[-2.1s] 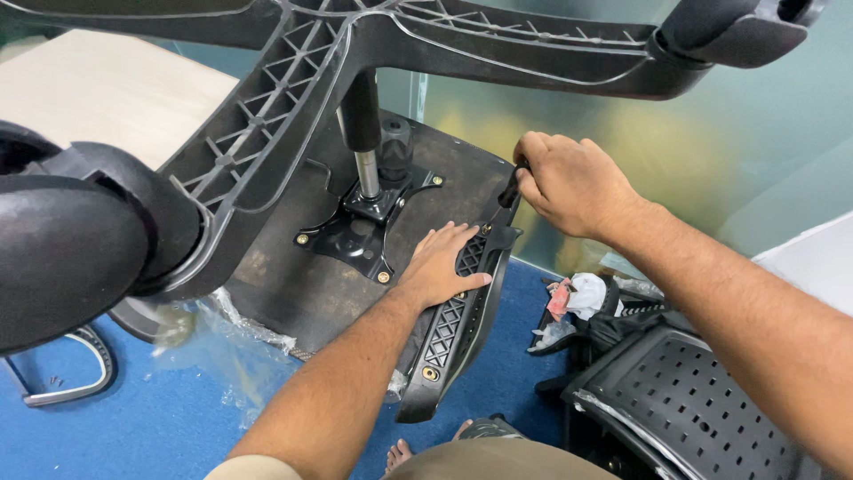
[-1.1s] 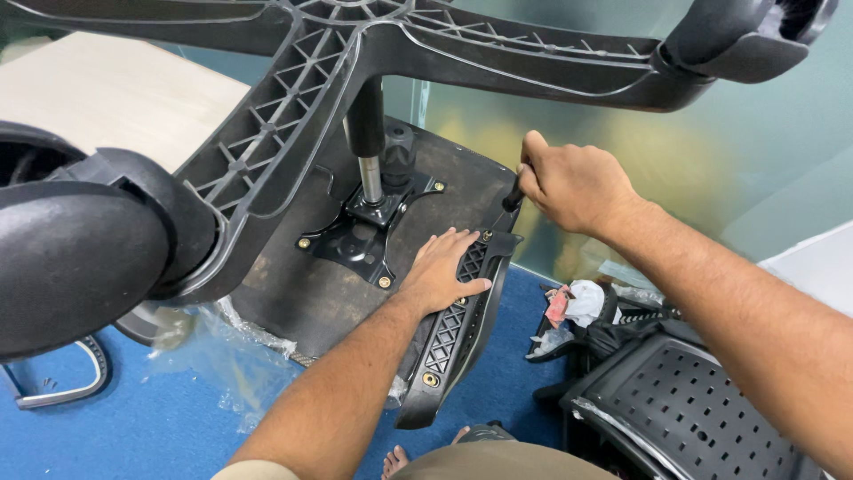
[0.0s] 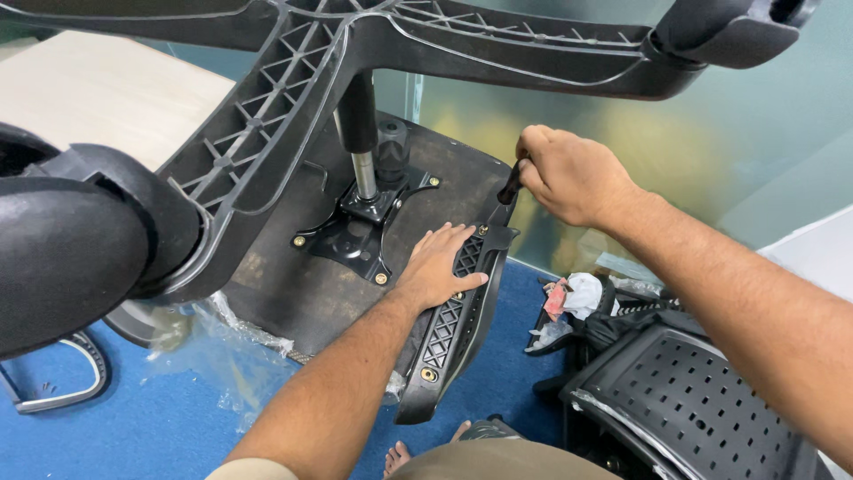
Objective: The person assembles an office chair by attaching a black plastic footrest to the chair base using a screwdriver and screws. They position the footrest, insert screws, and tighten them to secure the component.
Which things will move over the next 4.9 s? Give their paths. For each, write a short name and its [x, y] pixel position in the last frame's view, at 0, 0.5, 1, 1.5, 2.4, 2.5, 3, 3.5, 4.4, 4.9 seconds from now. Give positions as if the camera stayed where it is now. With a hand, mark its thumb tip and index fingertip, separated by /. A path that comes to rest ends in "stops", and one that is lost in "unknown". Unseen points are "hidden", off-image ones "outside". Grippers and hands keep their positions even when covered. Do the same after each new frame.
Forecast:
right hand: [518, 160]/[525, 153] [526, 161]/[531, 153] [518, 166]/[522, 158] [515, 160]/[524, 156] [519, 164]/[526, 159] [523, 163]/[529, 159] [530, 166]/[542, 159] [526, 169]/[540, 167] [524, 165]/[543, 159] [521, 159]/[527, 154]

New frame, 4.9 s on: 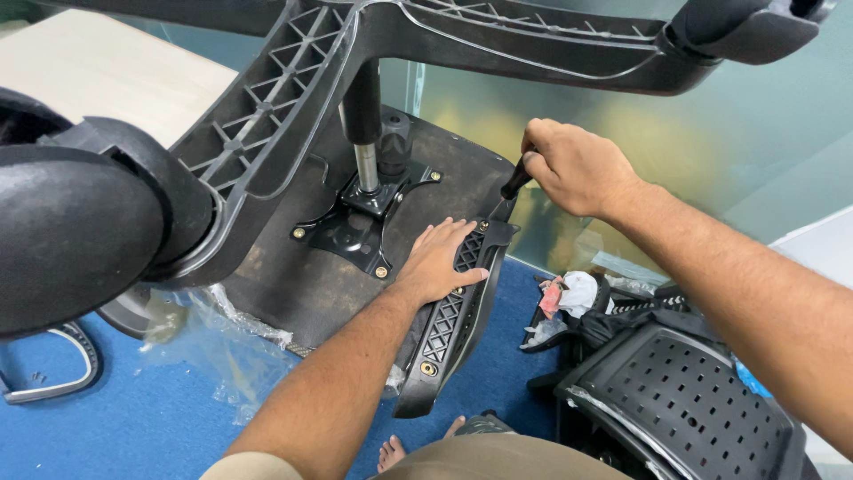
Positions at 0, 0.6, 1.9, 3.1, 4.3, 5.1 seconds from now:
black-handled screwdriver: [514, 183] [513, 181] [478, 219] [295, 268] [312, 274] [490, 321]
brass screw: hidden hidden [186, 194] [186, 194] [203, 191] [360, 266]
left hand: [484, 276]/[471, 222] [484, 275]/[471, 221] [417, 245]/[407, 226] [211, 233]/[217, 230] [212, 197]/[213, 185] [377, 270]/[378, 250]
right hand: [525, 154]/[530, 149] [522, 148]/[529, 141] [516, 214]/[510, 211] [285, 286]/[302, 289] [301, 294]/[306, 296] [467, 331]/[479, 353]

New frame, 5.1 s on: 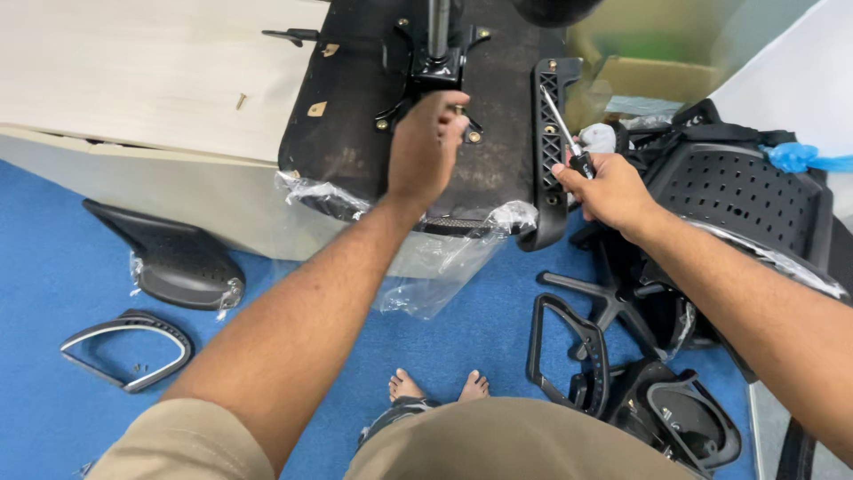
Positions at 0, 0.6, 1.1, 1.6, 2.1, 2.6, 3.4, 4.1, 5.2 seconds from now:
black-handled screwdriver: [576, 152] [563, 182] [566, 183] [560, 189] [558, 189] [556, 189] [558, 182] [620, 123] [613, 148]
brass screw: [457, 111] [543, 184] [547, 181] [544, 185] [550, 182] [552, 203] [543, 197] [536, 192] [551, 204]
left hand: [466, 119]/[464, 97] [538, 185]/[538, 177] [538, 181]/[537, 174] [534, 183]/[534, 175] [543, 185]/[541, 178] [547, 202]/[547, 190] [552, 211]/[551, 200] [548, 215]/[547, 202] [546, 216]/[547, 203]
right hand: [554, 169]/[568, 188] [556, 204]/[567, 198] [553, 210]/[561, 199] [553, 211]/[559, 200] [552, 212]/[559, 201] [546, 212]/[553, 203] [566, 207]/[567, 187] [635, 91]/[650, 71] [615, 127]/[632, 105]

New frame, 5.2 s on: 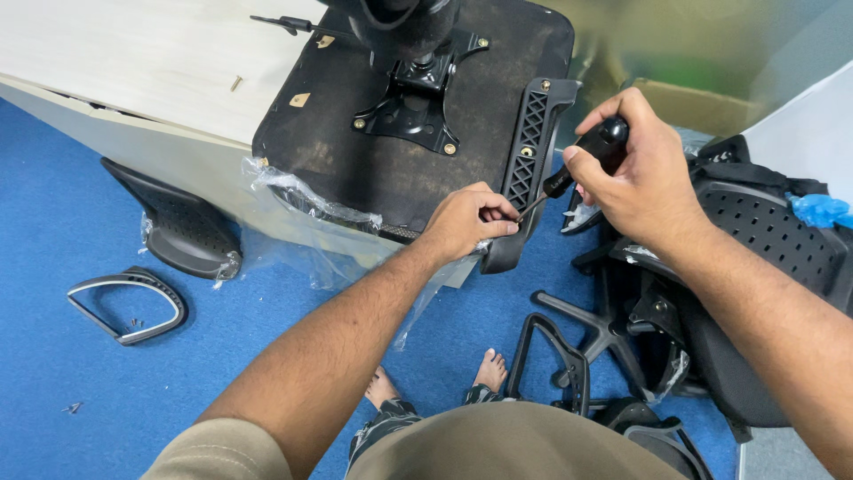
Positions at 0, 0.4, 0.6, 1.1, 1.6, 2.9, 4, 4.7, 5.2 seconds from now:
black-handled screwdriver: [568, 173] [547, 180] [548, 182] [537, 191] [547, 180] [558, 180] [564, 181] [555, 185] [567, 184]
right hand: [570, 152]/[590, 132] [553, 157]/[554, 133] [555, 157]/[578, 141] [552, 170]/[570, 155] [554, 170]/[559, 149] [569, 156]/[582, 139] [572, 160]/[576, 136] [573, 161]/[577, 155] [585, 159]/[585, 141]

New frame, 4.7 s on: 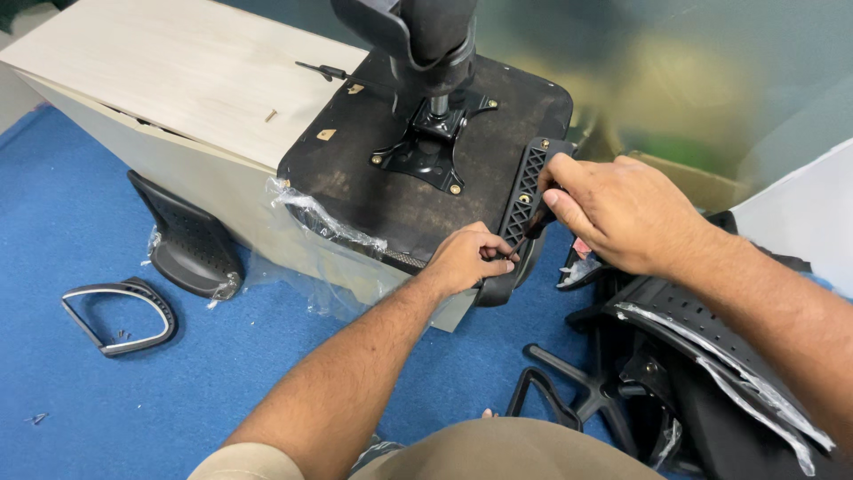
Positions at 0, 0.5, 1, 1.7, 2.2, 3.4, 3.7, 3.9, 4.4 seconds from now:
black-handled screwdriver: [540, 219] [548, 214] [547, 219] [547, 219] [541, 219] [548, 217] [549, 215] [545, 219] [556, 191]
left hand: [511, 270]/[514, 257] [513, 271]/[515, 259] [514, 272]/[514, 260] [514, 273]/[515, 260] [514, 270]/[515, 258] [512, 273]/[515, 261] [513, 272]/[515, 260] [513, 274]/[515, 259] [597, 191]/[593, 166]
right hand: [555, 199]/[559, 195] [563, 194]/[563, 181] [561, 197]/[565, 193] [553, 193]/[563, 183] [549, 198]/[554, 189] [560, 203]/[571, 189] [558, 188]/[578, 184] [553, 203]/[566, 198] [549, 217]/[559, 211]

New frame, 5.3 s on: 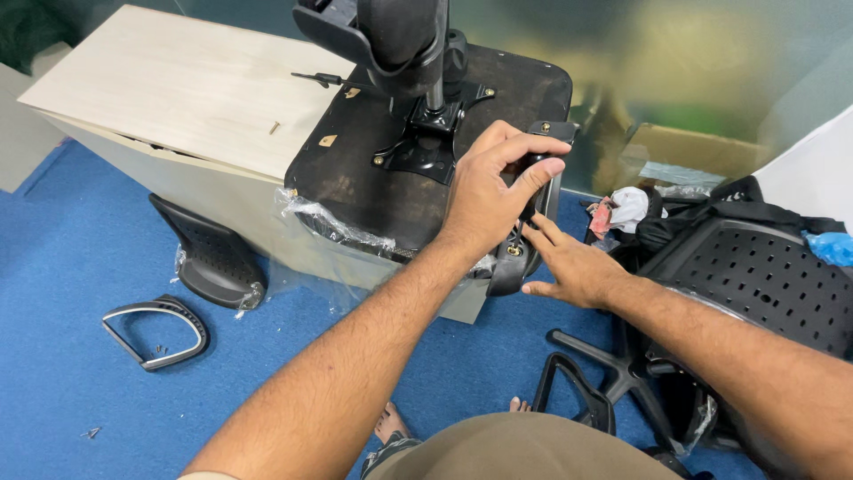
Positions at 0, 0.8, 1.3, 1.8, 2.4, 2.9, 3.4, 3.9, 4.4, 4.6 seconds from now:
left hand: [560, 171]/[563, 146] [551, 169]/[558, 136] [569, 167]/[583, 145] [558, 167]/[559, 151] [559, 180]/[559, 149] [545, 161]/[553, 143] [557, 173]/[556, 152] [552, 166]/[560, 146] [569, 174]/[575, 152] [562, 170]/[566, 152]
right hand: [525, 293]/[525, 225] [539, 283]/[519, 227] stops

